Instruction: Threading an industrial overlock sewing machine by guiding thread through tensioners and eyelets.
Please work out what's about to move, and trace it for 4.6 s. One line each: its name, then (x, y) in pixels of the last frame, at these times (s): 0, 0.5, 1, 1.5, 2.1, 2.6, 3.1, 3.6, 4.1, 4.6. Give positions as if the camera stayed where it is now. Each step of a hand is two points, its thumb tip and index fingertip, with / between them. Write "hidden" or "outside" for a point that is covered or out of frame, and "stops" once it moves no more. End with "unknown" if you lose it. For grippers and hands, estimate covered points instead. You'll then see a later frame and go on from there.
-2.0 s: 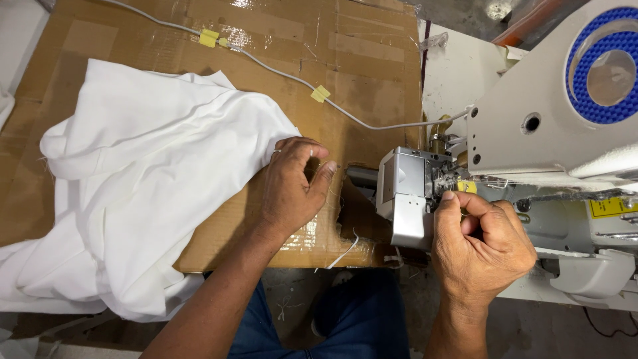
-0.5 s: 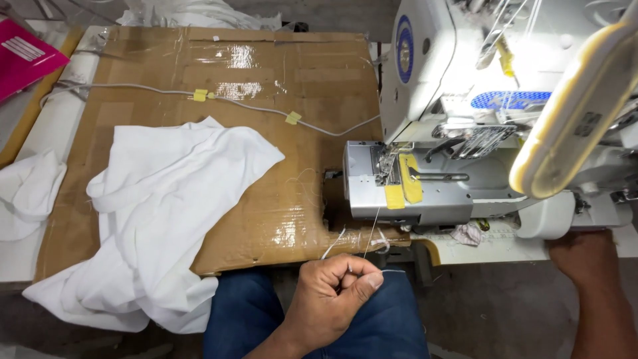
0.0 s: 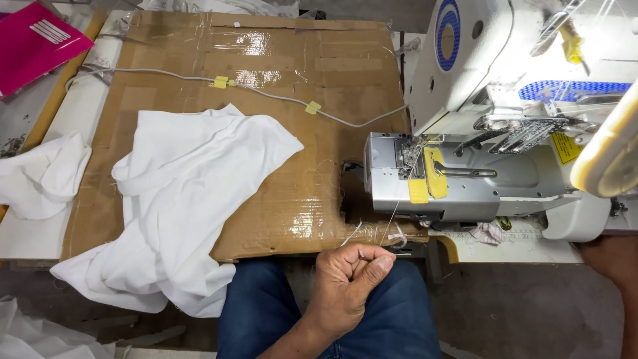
white sewing thread: (389, 223) (396, 224) (393, 226) (396, 232) (384, 255) (388, 263) (416, 242) (448, 217) (415, 199) (407, 164)
blue-handled scissors: hidden (581, 332) (407, 305) (462, 308) (613, 254) (599, 250) stops
left hand: (389, 260)/(393, 266) (398, 258)/(404, 262) (403, 265)/(409, 270) (405, 269)/(410, 272) (377, 311)/(376, 304) (401, 239)/(381, 199) unknown
right hand: (584, 236)/(586, 231) outside/(495, 341) (386, 323)/(406, 306) (439, 332)/(452, 316) (609, 254)/(626, 259) (501, 299)/(487, 280) (373, 296)/(347, 285) (437, 247)/(438, 242) (421, 208)/(424, 207) (415, 169)/(411, 173)

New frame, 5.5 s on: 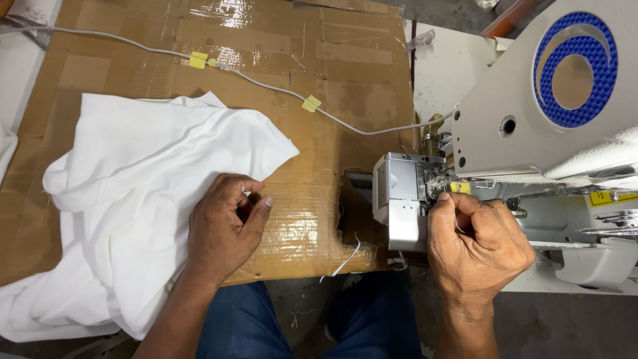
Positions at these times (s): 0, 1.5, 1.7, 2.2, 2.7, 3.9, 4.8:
white sewing thread: (457, 221) (455, 220) (454, 218) (455, 221) (453, 219) (452, 218) (447, 186)
left hand: (267, 199)/(259, 190) (267, 199)/(259, 191) (268, 199)/(260, 191) (277, 195)/(270, 181) (426, 198)/(440, 184) (419, 191)/(437, 184) (419, 182)/(436, 167)
right hand: (451, 196)/(449, 208) (451, 193)/(448, 206) (451, 195)/(448, 205) (452, 196)/(448, 207) (454, 194)/(451, 206) (453, 192)/(449, 209) (427, 201)/(451, 186)

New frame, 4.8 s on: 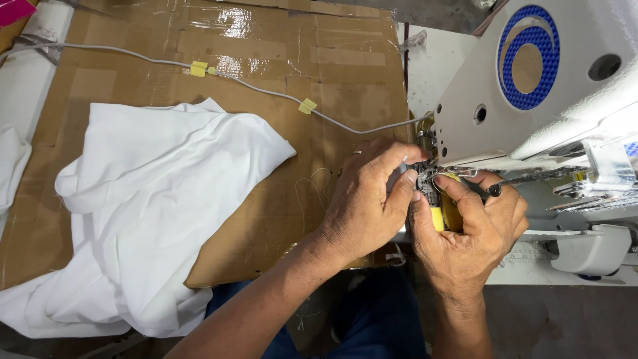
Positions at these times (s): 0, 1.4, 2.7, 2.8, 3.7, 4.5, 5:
white sewing thread: (435, 177) (369, 133) hidden hidden hidden hidden hidden
silver machine front cover with yellow tape: (437, 217) (437, 217) (467, 232) (469, 232) (482, 282) (450, 279) (450, 279)
left hand: (407, 174)/(422, 159) (318, 106)/(320, 106) (394, 201)/(367, 172) (394, 203)/(370, 173) (399, 257)/(368, 208) (306, 290)/(300, 261) (337, 234)/(330, 203)
right hand: (417, 193)/(439, 178) (467, 203)/(481, 184) (559, 234)/(564, 219) (558, 235)/(560, 219) (537, 291)/(553, 283) (473, 176)/(483, 166) (553, 281)/(573, 306)

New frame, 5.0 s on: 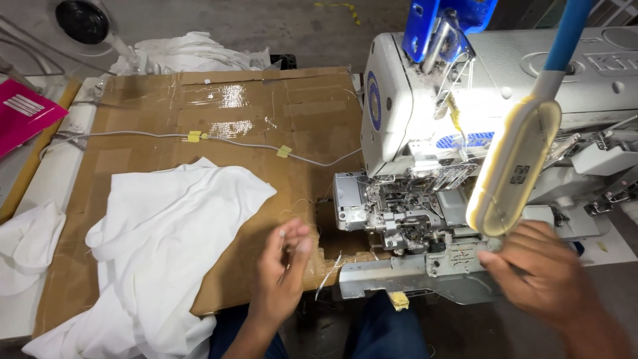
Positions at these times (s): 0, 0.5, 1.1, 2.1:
small silver machine side cover: (348, 199) (348, 199) (348, 199) (322, 203)
left hand: (305, 242)/(301, 221) (309, 197)/(309, 186) (305, 212)/(302, 202) (304, 194)/(317, 187)
right hand: (480, 254)/(501, 272) (491, 240)/(501, 230) (420, 193)/(429, 215) (273, 328)/(279, 330)

